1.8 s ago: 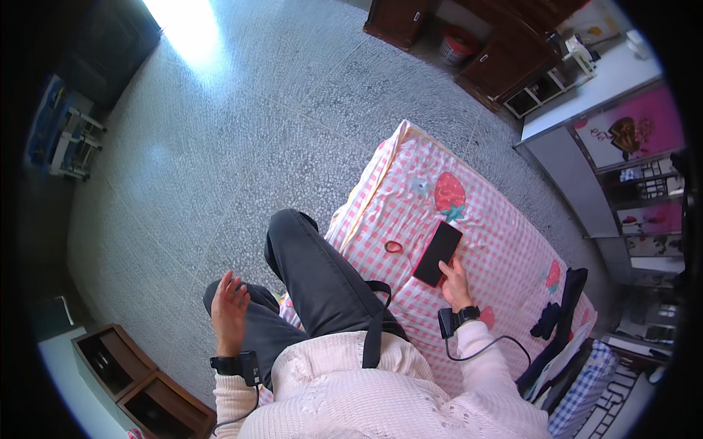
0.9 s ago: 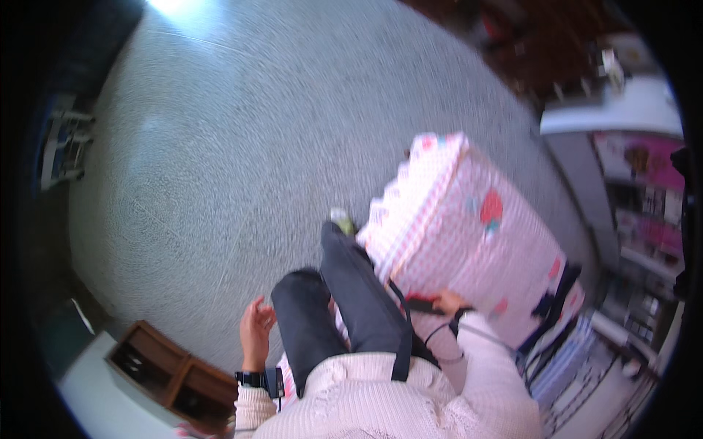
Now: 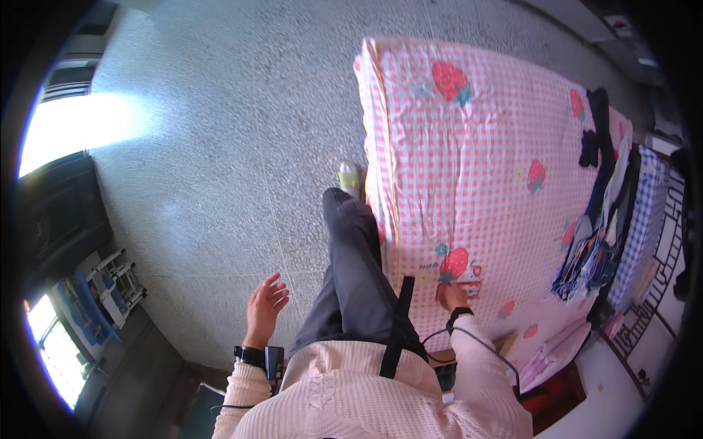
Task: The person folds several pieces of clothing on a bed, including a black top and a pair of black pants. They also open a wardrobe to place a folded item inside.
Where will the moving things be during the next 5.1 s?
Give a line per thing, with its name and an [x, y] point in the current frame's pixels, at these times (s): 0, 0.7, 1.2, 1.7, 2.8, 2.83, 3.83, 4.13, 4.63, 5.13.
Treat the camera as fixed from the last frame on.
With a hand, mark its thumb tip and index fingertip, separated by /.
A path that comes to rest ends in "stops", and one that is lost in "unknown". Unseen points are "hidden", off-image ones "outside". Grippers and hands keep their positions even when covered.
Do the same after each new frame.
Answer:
left hand: [265, 281]/[278, 275] [127, 228]/[139, 215] unknown
right hand: [444, 291]/[442, 281] [151, 25]/[146, 36] unknown

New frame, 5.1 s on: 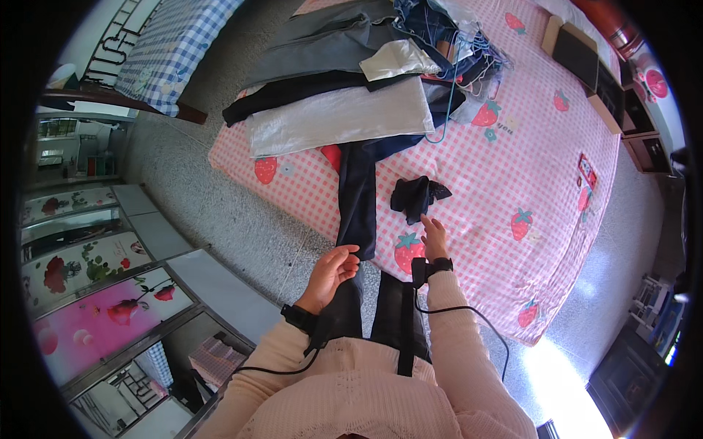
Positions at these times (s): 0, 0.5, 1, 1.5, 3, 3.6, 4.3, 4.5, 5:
plain dark navy socks: [413, 198] [417, 197] [409, 247] [369, 215] [361, 220] [367, 234] [361, 214] [365, 218] [360, 242]
left hand: [343, 250]/[355, 248] [365, 229]/[374, 231] [393, 255]/[406, 232] [335, 158]/[371, 157] [332, 214]/[355, 192] [330, 227]/[348, 175] [356, 215]/[356, 187] [360, 223]/[352, 194] [346, 258]/[375, 209]
right hand: [423, 216]/[430, 219] [426, 215]/[429, 217] [418, 245]/[423, 230] [387, 279]/[394, 245] [392, 231]/[415, 207] [368, 245]/[389, 209] [382, 220]/[409, 200] [385, 214]/[417, 195] [393, 232]/[395, 203]

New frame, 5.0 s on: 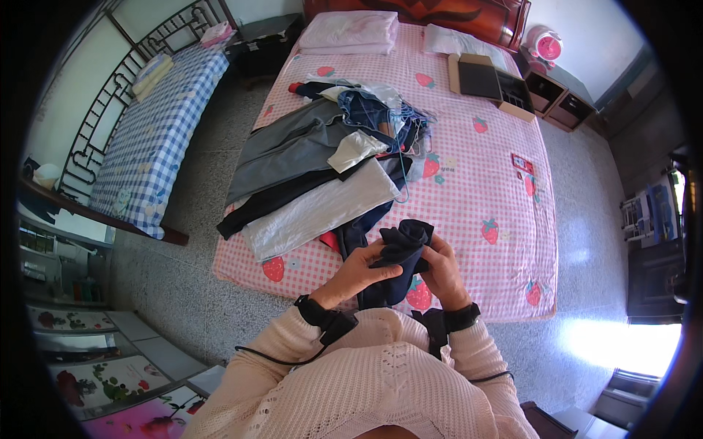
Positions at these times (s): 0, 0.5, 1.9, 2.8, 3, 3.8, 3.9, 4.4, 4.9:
plain dark navy socks: [402, 252] [389, 242] [384, 238] [380, 246] [389, 252] [415, 255] [425, 258] [438, 267] [444, 264]
left hand: [397, 267]/[399, 237] [375, 232]/[368, 214] [383, 243]/[376, 219] [369, 236]/[376, 225] [375, 242]/[386, 232] [404, 256]/[408, 250] [400, 259]/[398, 255] [400, 270]/[402, 270] [389, 279]/[391, 279]
right hand: [416, 243]/[409, 229] [404, 250]/[412, 240] [395, 245]/[394, 234] [393, 265]/[391, 259] [403, 250]/[405, 246] [412, 261]/[413, 251] [422, 259]/[422, 255] [438, 268]/[445, 266] [412, 252]/[424, 235]

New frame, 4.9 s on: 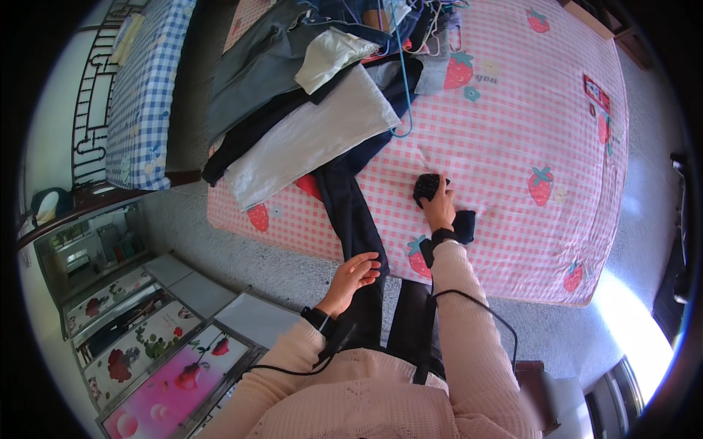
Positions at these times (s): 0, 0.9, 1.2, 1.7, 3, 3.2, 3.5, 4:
black dotted socks: [427, 188] [295, 322] [259, 372] [256, 395] outside outside outside outside
left hand: [369, 262]/[376, 256] [300, 269]/[316, 269] [267, 297]/[284, 300] [290, 309]/[305, 304] [302, 396]/[297, 343] [311, 380]/[315, 346] [308, 377]/[325, 356] [293, 368]/[300, 329]
right hand: [423, 199]/[443, 176] [388, 272]/[387, 261] [425, 285]/[424, 270] [329, 336]/[307, 299] [330, 375]/[334, 352] [334, 385]/[329, 362] [352, 371]/[340, 349] [320, 369]/[307, 347]

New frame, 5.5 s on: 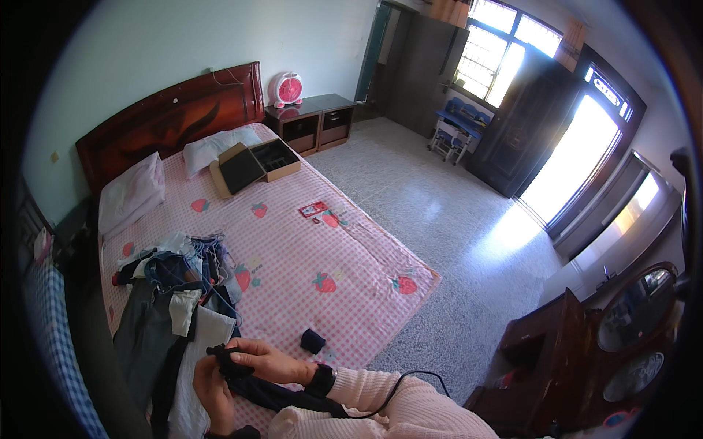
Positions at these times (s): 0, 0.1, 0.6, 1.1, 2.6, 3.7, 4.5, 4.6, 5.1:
black dotted socks: [230, 361] [228, 362] [234, 357] [236, 356] [268, 358] [442, 403] [547, 376] [555, 376] outside
left hand: [215, 367]/[215, 355] [217, 365]/[211, 350] [233, 360]/[216, 352] [237, 369]/[228, 354] [256, 363]/[253, 357] [422, 412]/[436, 401] [523, 372]/[525, 371] [532, 363]/[532, 363] [558, 377]/[559, 380]
right hand: [233, 351]/[224, 353] [234, 354]/[224, 356] [245, 355]/[241, 355] [246, 362]/[237, 353] [271, 358]/[267, 351] [442, 408]/[442, 398] [548, 380]/[548, 379] [555, 380]/[556, 379] outside

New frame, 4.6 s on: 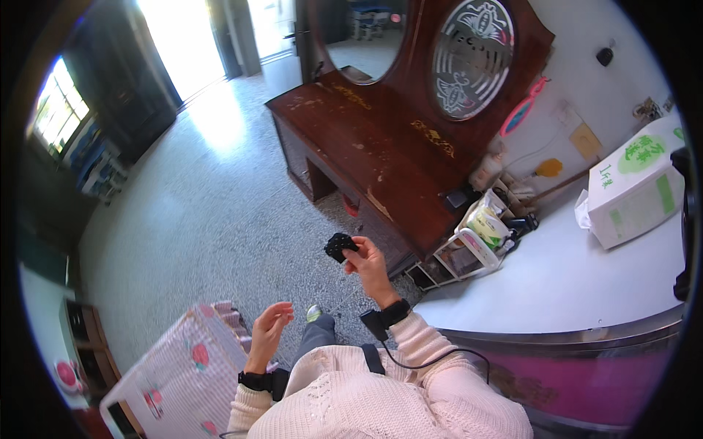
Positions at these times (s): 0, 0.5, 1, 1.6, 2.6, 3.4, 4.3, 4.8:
black dotted socks: [341, 247] [486, 243] [481, 252] hidden hidden hidden hidden hidden
left hand: [286, 315]/[290, 306] [345, 243]/[353, 237] [406, 219]/[412, 219] [379, 209]/[386, 208] [195, 327]/[198, 317] outside outside outside
right hand: [346, 252]/[348, 242] [483, 248]/[490, 243] [485, 257]/[486, 254] [469, 200]/[463, 194] [239, 263]/[230, 263] [210, 431]/[212, 433] outside outside

